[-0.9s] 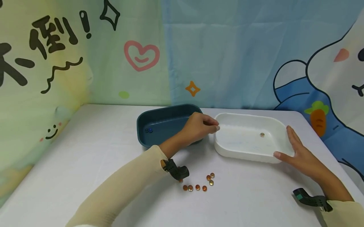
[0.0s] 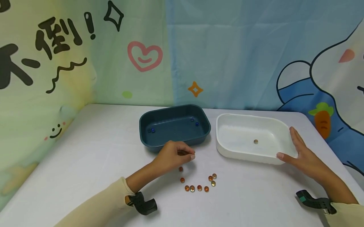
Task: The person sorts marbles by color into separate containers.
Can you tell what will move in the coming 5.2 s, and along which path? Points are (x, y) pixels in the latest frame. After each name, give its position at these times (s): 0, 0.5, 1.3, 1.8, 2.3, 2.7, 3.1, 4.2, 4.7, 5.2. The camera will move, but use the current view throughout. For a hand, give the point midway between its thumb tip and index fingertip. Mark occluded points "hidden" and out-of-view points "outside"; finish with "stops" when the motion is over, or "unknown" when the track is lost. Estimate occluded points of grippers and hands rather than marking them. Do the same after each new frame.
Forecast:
amber glass marble: (181, 169) (181, 169) (182, 173) (183, 176) (184, 167) (182, 163) (183, 160) (216, 150) (226, 134) (231, 128)
left hand: (198, 154) (186, 160) (190, 168) (189, 172) (189, 165) (187, 163) (188, 159) (219, 148) (226, 133) (232, 126)

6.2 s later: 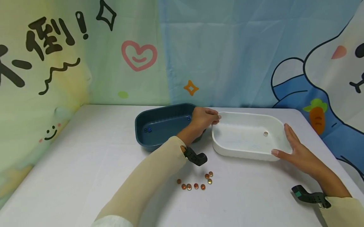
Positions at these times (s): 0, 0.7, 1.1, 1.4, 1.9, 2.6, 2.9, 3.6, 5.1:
amber glass marble: (220, 116) (245, 127) (245, 127) (245, 127) (245, 127) hidden hidden hidden hidden
left hand: (223, 116) (219, 110) (211, 115) (212, 128) (209, 142) (202, 155) (193, 161) (188, 174) (186, 175)

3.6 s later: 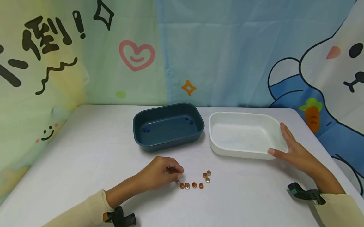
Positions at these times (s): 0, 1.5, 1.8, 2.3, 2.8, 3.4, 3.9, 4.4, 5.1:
amber glass marble: (177, 182) (179, 175) (179, 173) (189, 167) (197, 161) (194, 151) (199, 143) (206, 137) (220, 131)
left hand: (186, 173) (184, 174) (184, 173) (194, 166) (201, 159) (199, 150) (203, 142) (209, 137) (223, 131)

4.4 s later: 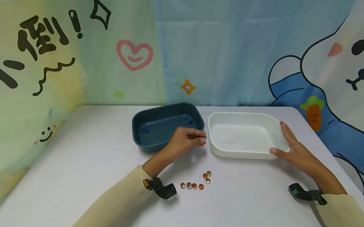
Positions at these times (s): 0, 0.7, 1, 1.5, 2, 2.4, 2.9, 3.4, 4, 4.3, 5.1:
amber glass marble: (205, 139) (220, 132) (221, 130) (224, 128) (223, 127) (223, 127) (267, 140) (267, 140) (267, 140) (267, 140) hidden
left hand: (209, 137) (223, 131) (224, 128) (224, 126) (222, 123) (223, 123) (223, 125) (220, 128) (213, 144) (209, 151) (194, 165)

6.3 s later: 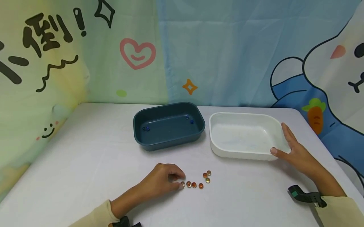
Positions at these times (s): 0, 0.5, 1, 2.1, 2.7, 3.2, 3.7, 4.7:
amber glass marble: (183, 184) (183, 177) (185, 174) (201, 160) (208, 146) (216, 139) (221, 132) (221, 121)
left hand: (188, 180) (187, 175) (189, 173) (205, 159) (211, 145) (219, 138) (223, 132) (224, 120)

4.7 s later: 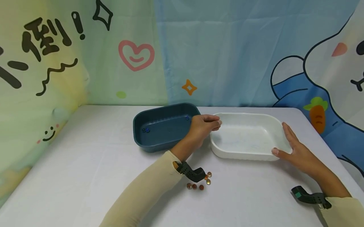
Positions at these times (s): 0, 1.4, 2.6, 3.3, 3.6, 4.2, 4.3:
amber glass marble: (220, 122) (228, 128) stops
left hand: (224, 120) (215, 127) (198, 160) (193, 177) (193, 181) stops

